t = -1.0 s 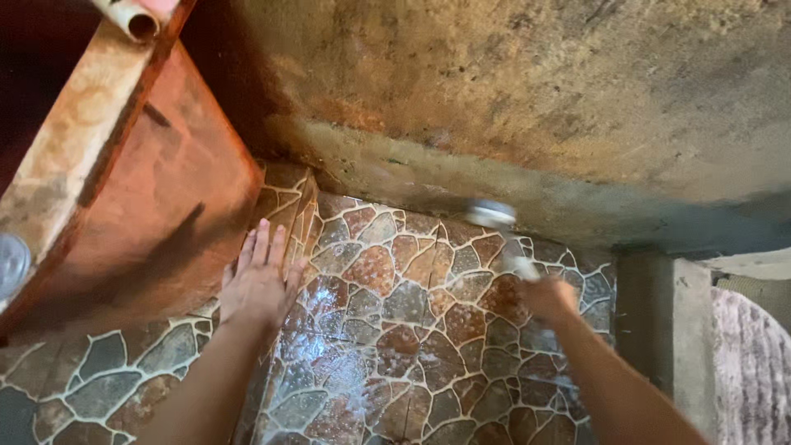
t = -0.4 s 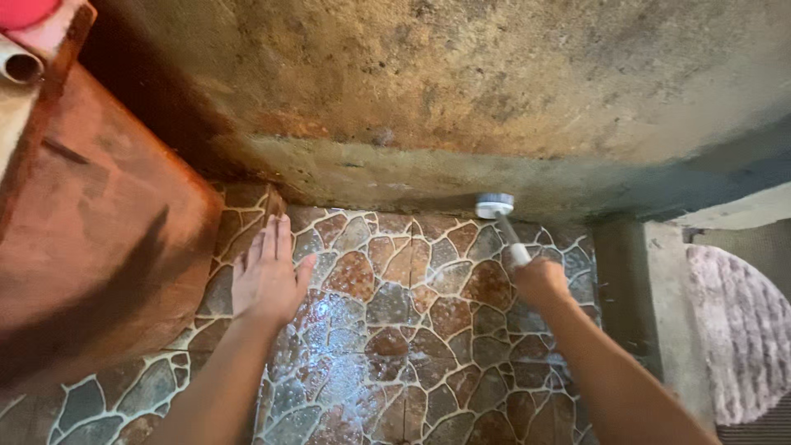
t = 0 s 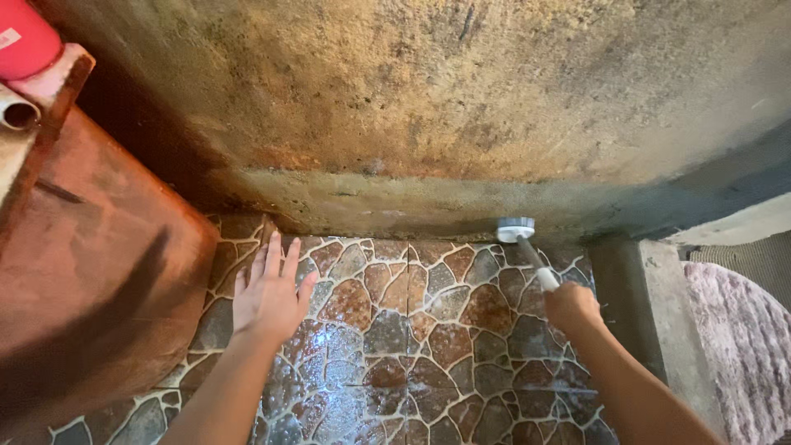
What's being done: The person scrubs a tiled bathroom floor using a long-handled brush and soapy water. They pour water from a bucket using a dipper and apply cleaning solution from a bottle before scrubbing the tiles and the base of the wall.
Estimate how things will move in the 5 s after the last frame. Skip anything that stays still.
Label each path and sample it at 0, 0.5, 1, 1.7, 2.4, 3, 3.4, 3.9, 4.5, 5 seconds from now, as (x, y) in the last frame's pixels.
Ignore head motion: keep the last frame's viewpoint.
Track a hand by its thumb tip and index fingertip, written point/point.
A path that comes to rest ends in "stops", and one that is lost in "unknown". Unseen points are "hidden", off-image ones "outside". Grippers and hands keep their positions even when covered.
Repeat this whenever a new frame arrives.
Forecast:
long-handled white and grey scrub brush: (534, 260) (556, 277) (596, 272) (317, 357) outside outside outside outside outside outside
left hand: (314, 274)/(293, 238) (320, 269)/(302, 232) (316, 291)/(296, 256) outside outside outside outside outside unknown
right hand: (537, 300)/(553, 307) (560, 318)/(571, 323) (594, 309)/(612, 324) (385, 375)/(391, 356) outside outside outside outside outside outside

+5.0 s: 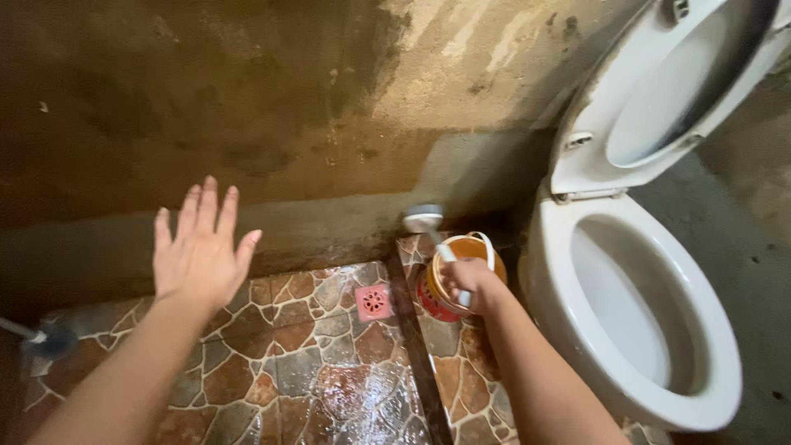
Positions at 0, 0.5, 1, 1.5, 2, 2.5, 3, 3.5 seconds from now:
long-handled white and grey scrub brush: (441, 248) (422, 250) (406, 278) (361, 243) (391, 232) (405, 220) (402, 223) (382, 225)
left hand: (260, 230)/(235, 181) (261, 254)/(238, 208) (244, 273)/(221, 231) (215, 279)/(190, 238) (206, 279)/(181, 236) (224, 250)/(193, 205) (217, 245)/(184, 198) (228, 253)/(198, 208)
right hand: (440, 271)/(441, 275) (415, 275)/(416, 276) (445, 317)/(452, 306) (433, 262)/(434, 257) (440, 243)/(458, 251) (465, 239)/(483, 242) (460, 242)/(482, 247) (431, 243)/(457, 228)

